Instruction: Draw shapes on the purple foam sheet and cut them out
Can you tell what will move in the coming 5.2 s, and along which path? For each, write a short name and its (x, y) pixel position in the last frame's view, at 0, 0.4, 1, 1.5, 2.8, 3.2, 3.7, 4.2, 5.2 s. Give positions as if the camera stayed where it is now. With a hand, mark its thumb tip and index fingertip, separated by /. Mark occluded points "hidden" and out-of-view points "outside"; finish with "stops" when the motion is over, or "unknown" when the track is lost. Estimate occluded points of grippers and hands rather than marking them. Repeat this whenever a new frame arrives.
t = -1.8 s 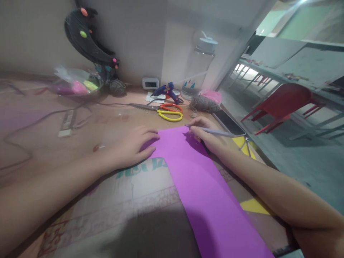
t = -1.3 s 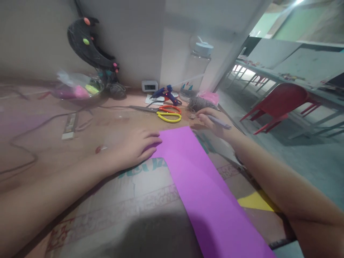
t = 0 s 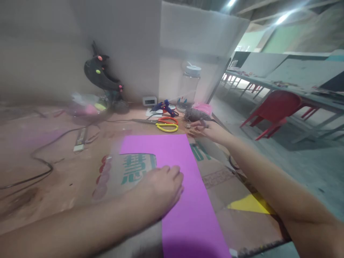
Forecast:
gray pen: (200, 127) (184, 125) (174, 151) (179, 144) (179, 140) (177, 140) (181, 140) (172, 133) (165, 137)
left hand: (177, 183)/(176, 179) (186, 189)/(182, 170) (184, 184)/(181, 164) (183, 186)/(181, 164) (182, 186)/(180, 167) (182, 186)/(180, 167) (181, 184)/(177, 172) (181, 184)/(179, 166) (184, 186)/(182, 158)
right hand: (194, 127)/(189, 127) (187, 126)/(187, 124) (174, 152)/(171, 151) (179, 149)/(176, 148) (179, 143)/(177, 141) (178, 143)/(177, 141) (179, 143)/(179, 142) (172, 136)/(172, 134) (168, 136)/(165, 136)

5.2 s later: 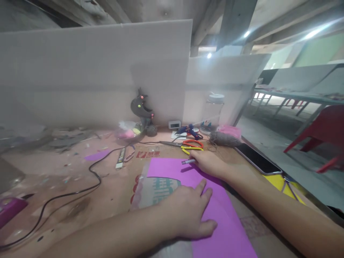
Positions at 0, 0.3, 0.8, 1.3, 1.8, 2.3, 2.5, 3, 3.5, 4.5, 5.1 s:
gray pen: (190, 161) (201, 157) (202, 158) (200, 157) (198, 158) (195, 157) (203, 157) (196, 154) (197, 153) (204, 148) (203, 149)
left hand: (218, 227)/(211, 189) (217, 227)/(211, 190) (216, 226)/(211, 191) (216, 227)/(211, 190) (217, 225)/(210, 189) (216, 226)/(209, 189) (218, 226)/(210, 190) (218, 225)/(208, 188) (218, 225)/(207, 187) (217, 187)/(213, 173) (233, 234)/(236, 213)
right hand: (194, 161)/(191, 161) (199, 163)/(200, 163) (199, 166)/(201, 165) (198, 165)/(199, 164) (196, 165)/(197, 163) (194, 162)/(194, 160) (202, 167)/(203, 165) (194, 157)/(192, 157) (195, 158)/(192, 158) (199, 155)/(201, 158) (198, 157)/(200, 159)

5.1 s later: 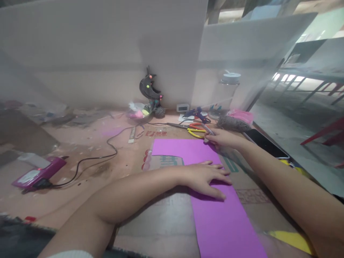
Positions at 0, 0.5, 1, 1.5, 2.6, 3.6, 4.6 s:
gray pen: (209, 131) (209, 133) (210, 132) (203, 141) (196, 139) (196, 139) (201, 141)
left hand: (225, 199)/(232, 186) (223, 201)/(224, 174) (217, 184)/(216, 161) (224, 191)/(213, 165) (221, 188)/(212, 169) stops
right hand: (203, 139)/(205, 141) (204, 138)/(205, 141) (204, 138)/(204, 141) (203, 149)/(203, 146) (199, 144)/(200, 143) (198, 144)/(198, 142) (201, 147)/(202, 146)

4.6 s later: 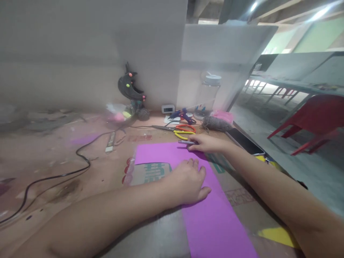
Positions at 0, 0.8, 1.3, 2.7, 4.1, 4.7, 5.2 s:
gray pen: (188, 143) (183, 144) (183, 143) (182, 139) (193, 132) (192, 132) (184, 138)
left hand: (210, 190)/(200, 172) (214, 190)/(201, 173) (211, 188)/(200, 171) (208, 186)/(200, 170) (211, 189)/(207, 164) (207, 185)/(204, 167) (207, 185)/(198, 161)
right hand: (188, 149)/(189, 148) (182, 147)/(182, 146) (183, 148)/(183, 146) (182, 143)/(182, 140) (187, 138)/(189, 138) (188, 140)/(188, 140) (186, 145)/(184, 141)

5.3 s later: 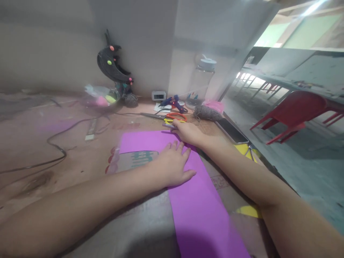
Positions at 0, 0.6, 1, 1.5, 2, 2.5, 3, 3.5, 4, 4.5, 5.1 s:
gray pen: (171, 126) (173, 127) (173, 126) (170, 127) (173, 127) (174, 129) (187, 122) (188, 121) (188, 120) (188, 120) (192, 110)
left hand: (195, 172)/(188, 150) (195, 172)/(188, 150) (196, 173)/(188, 150) (197, 174)/(189, 152) (196, 174)/(190, 151) (197, 175)/(190, 151) (190, 157)/(186, 144) (204, 180)/(205, 176) (221, 191)/(213, 167) (226, 245)/(235, 248) (155, 149)/(149, 134)
right hand: (174, 131)/(173, 128) (175, 133)/(174, 130) (175, 131)/(175, 128) (172, 132)/(171, 129) (174, 133)/(174, 130) (174, 134)/(173, 131) (182, 128)/(186, 127) (182, 127)/(185, 126) (183, 125)/(185, 125) (183, 127)/(185, 125) (192, 104)/(186, 113)

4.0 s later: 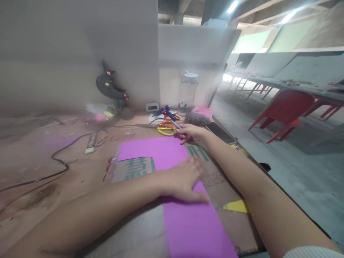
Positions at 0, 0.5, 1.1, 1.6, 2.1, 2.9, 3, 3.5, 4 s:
gray pen: (178, 127) (177, 127) (179, 118) (182, 132) (183, 133) (182, 135) (182, 135) (183, 134) (184, 134)
purple foam sheet: (185, 203) (185, 203) (189, 185) (198, 186) (203, 182) (202, 185) stops
left hand: (208, 189)/(202, 168) (203, 232)/(215, 236) (149, 155)/(144, 142) (155, 160)/(154, 145) (154, 157)/(153, 145) stops
right hand: (173, 132)/(176, 131) (173, 133)/(176, 131) (178, 112)/(174, 121) (168, 138)/(171, 138) (170, 136)/(173, 139) (168, 138)/(173, 140) (168, 139)/(173, 140) (170, 139)/(174, 140) (172, 138)/(175, 139)

